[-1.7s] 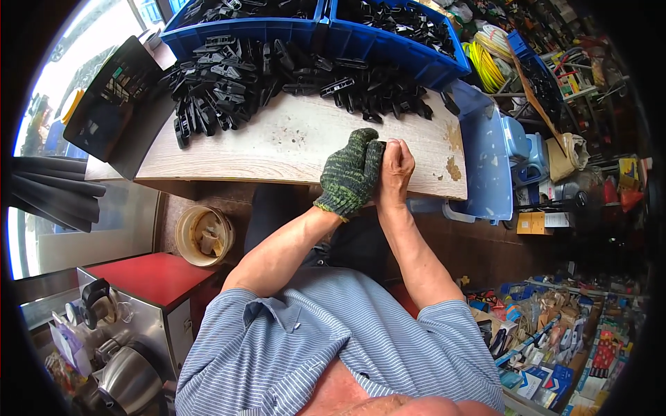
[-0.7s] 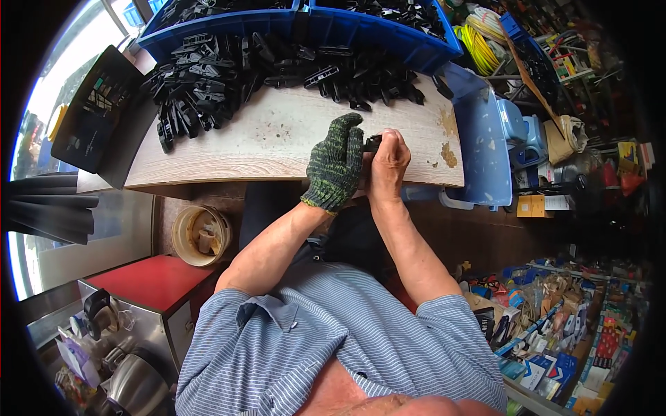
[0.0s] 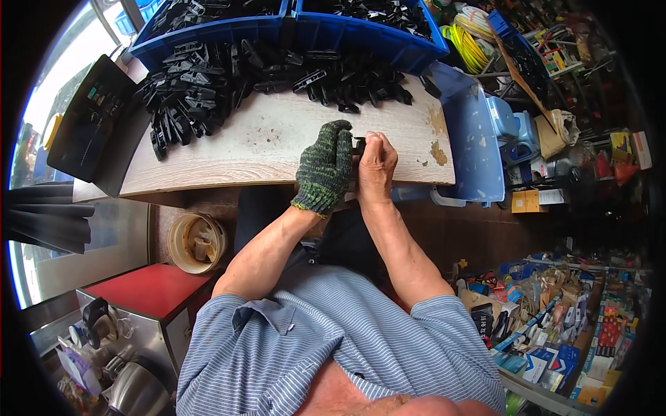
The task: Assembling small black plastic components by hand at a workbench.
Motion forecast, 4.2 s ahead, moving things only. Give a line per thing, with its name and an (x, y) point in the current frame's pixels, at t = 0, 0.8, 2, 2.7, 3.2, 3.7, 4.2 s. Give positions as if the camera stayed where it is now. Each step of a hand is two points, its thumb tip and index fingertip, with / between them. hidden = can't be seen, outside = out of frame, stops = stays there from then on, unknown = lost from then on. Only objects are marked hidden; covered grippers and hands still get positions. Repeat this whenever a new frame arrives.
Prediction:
black plastic clip: (358, 147) hidden (469, 121) hidden hidden hidden hidden
black plastic clip body: (309, 79) (309, 79) (309, 79) (309, 79) (307, 70) (295, 110) hidden
left hand: (345, 137)/(345, 126) (363, 151)/(360, 138) (368, 149)/(366, 131) (358, 148)/(356, 128) (312, 85)/(316, 66) (291, 120)/(288, 116) (301, 127)/(297, 112)
right hand: (370, 133)/(364, 150) (377, 135)/(374, 153) (486, 116)/(478, 122) (425, 88)/(435, 94) (442, 98)/(442, 108) (423, 105)/(425, 111) (399, 98)/(408, 101)

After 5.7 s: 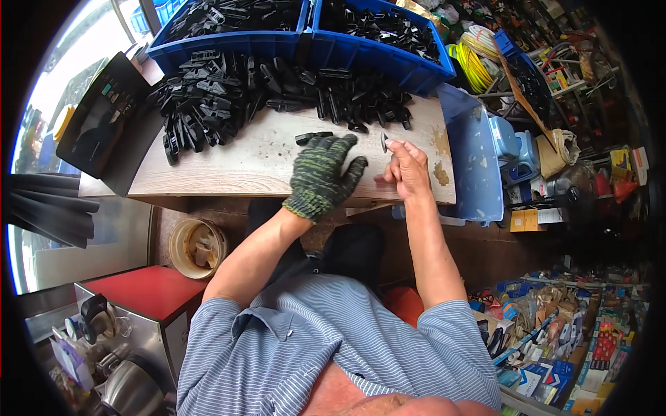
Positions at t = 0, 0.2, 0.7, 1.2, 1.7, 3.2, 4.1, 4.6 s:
black plastic clip body: (313, 137) (313, 137) (343, 152) (374, 169) hidden (381, 168) hidden hidden
small black plastic lever: (384, 142) (375, 149) (374, 158) (387, 158) hidden (386, 161) hidden hidden
small black plastic lever: hidden hidden hidden hidden hidden hidden (373, 128) (365, 143)
left hand: (359, 160)/(353, 139) (369, 166)/(367, 148) (344, 154)/(336, 130) (361, 167)/(364, 160) (378, 161)/(374, 147) (376, 172)/(374, 158) (344, 167)/(343, 153) (359, 150)/(358, 135)
right hand: (391, 141)/(390, 147) (375, 149)/(375, 156) (377, 149)/(378, 166) (400, 150)/(384, 160) (391, 156)/(384, 169) (401, 151)/(392, 168) (357, 130)/(362, 130) (366, 140)/(365, 147)

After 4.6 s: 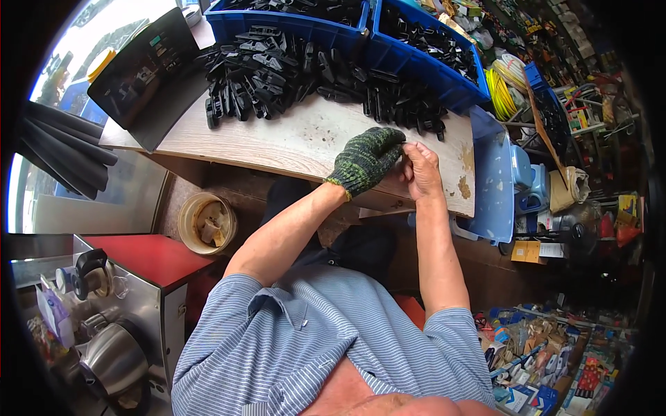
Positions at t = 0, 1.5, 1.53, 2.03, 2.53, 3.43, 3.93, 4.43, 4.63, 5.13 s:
black plastic clip body: hidden (340, 109) (342, 109) (347, 114) (378, 145) (443, 153) (466, 158) hidden hidden hidden
left hand: (397, 151)/(398, 137) (346, 126)/(343, 111) (345, 127)/(344, 113) (347, 115)/(330, 118) (374, 151)/(372, 141) (404, 166)/(406, 151) (363, 122)/(368, 109) (346, 116)/(352, 108) (353, 118)/(358, 107) (353, 117)/(359, 110)
right hand: (404, 143)/(402, 149) (407, 137)/(398, 151) (407, 137)/(398, 152) (407, 138)/(396, 151) (412, 140)/(399, 152) (412, 148)/(406, 160) (484, 157)/(473, 163) (444, 138)/(448, 141) (438, 135)/(442, 137) (444, 142)/(443, 145)

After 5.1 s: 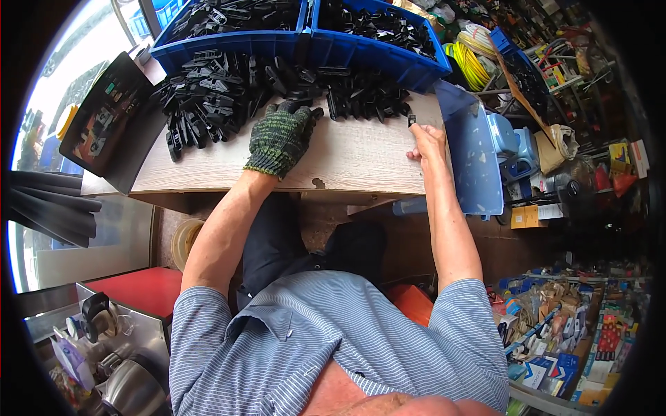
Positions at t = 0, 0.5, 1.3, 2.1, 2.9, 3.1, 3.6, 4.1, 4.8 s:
black plastic clip body: (314, 113) (306, 120) (306, 120) (370, 160) (404, 146) (412, 143) hidden hidden hidden
small black plastic lever: (412, 121) (366, 144) hidden (379, 150) hidden hidden hidden hidden hidden
black plastic clip body: hidden (295, 104) (295, 104) (295, 104) (295, 104) (297, 105) (303, 109) (318, 125) (319, 125)
left hand: (308, 120)/(314, 112) (342, 135)/(340, 126) (365, 160)/(363, 148) (356, 158)/(356, 152) (366, 147)/(360, 132) (307, 108)/(303, 98) (299, 106)/(288, 106) (318, 127)/(306, 128) (317, 123)/(308, 117)
right hand: (411, 124)/(412, 128) (372, 152)/(371, 155) (377, 142)/(366, 157) (392, 142)/(380, 155) (391, 146)/(386, 159) (430, 136)/(420, 145) (413, 116)/(414, 125) (387, 105)/(390, 114) (382, 114)/(387, 118)

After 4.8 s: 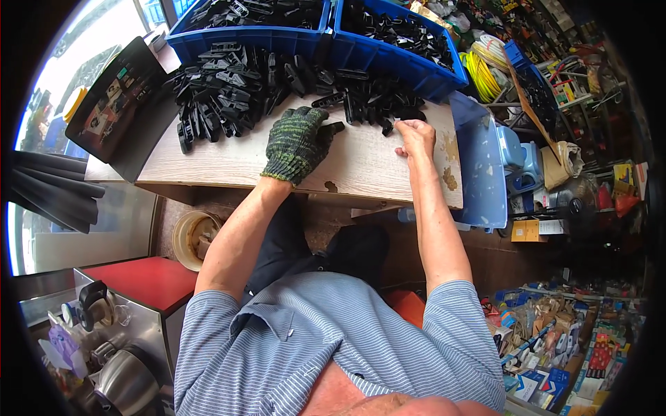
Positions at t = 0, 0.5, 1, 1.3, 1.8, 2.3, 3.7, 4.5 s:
black plastic clip body: (333, 128) (325, 131) (325, 131) (346, 141) (381, 160) (379, 157) hidden hidden
small black plastic lever: (395, 122) (383, 144) (377, 146) (379, 154) (391, 151) (387, 152) hidden hidden
black plastic clip body: (328, 101) (328, 101) (328, 101) (328, 101) (328, 101) (328, 101) (330, 108) (328, 119)
left hand: (331, 126)/(323, 118) (373, 148)/(379, 127) (370, 138)/(370, 128) (360, 138)/(353, 123) (369, 163)/(370, 155) (368, 150)/(369, 142) (326, 119)/(331, 109) (351, 140)/(354, 122)
right hand: (395, 121)/(399, 125) (389, 142)/(388, 149) (379, 142)/(375, 149) (387, 144)/(383, 157) (402, 142)/(391, 155) (399, 146)/(388, 158) (453, 141)/(446, 151) (391, 129)/(392, 133)

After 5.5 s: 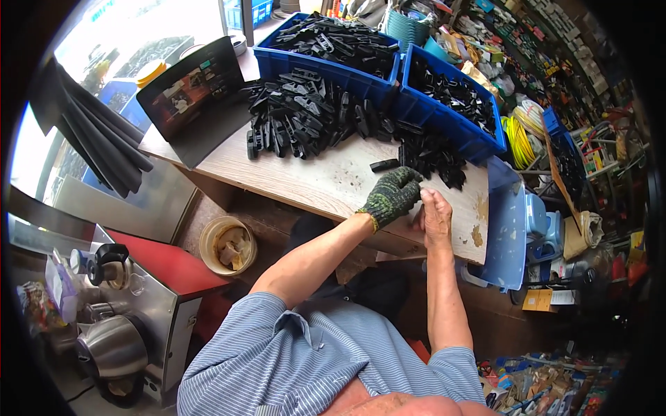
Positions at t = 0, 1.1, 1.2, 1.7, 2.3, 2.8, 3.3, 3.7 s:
black plastic clip body: (384, 165) (426, 206) (425, 207) (459, 208) (490, 209) hidden hidden hidden
small black plastic lever: (420, 188) (434, 200) (433, 201) hidden hidden hidden hidden hidden
black plastic clip body: (403, 155) (403, 155) (403, 155) (403, 155) (391, 167) (385, 159) (386, 158) (391, 156)
left hand: (420, 184)/(421, 182) (416, 206)/(416, 199) (416, 204)/(416, 197) (431, 207)/(431, 194) (391, 167)/(389, 157) (382, 157)/(385, 148) (368, 160)/(370, 151) (384, 163)/(380, 155)
right hand: (429, 190)/(418, 193) (445, 195)/(432, 199) (444, 196)/(430, 201) (439, 200)/(435, 214) (497, 204)/(491, 212) (453, 182)/(455, 187) (454, 184)/(455, 186) (441, 182)/(438, 190)

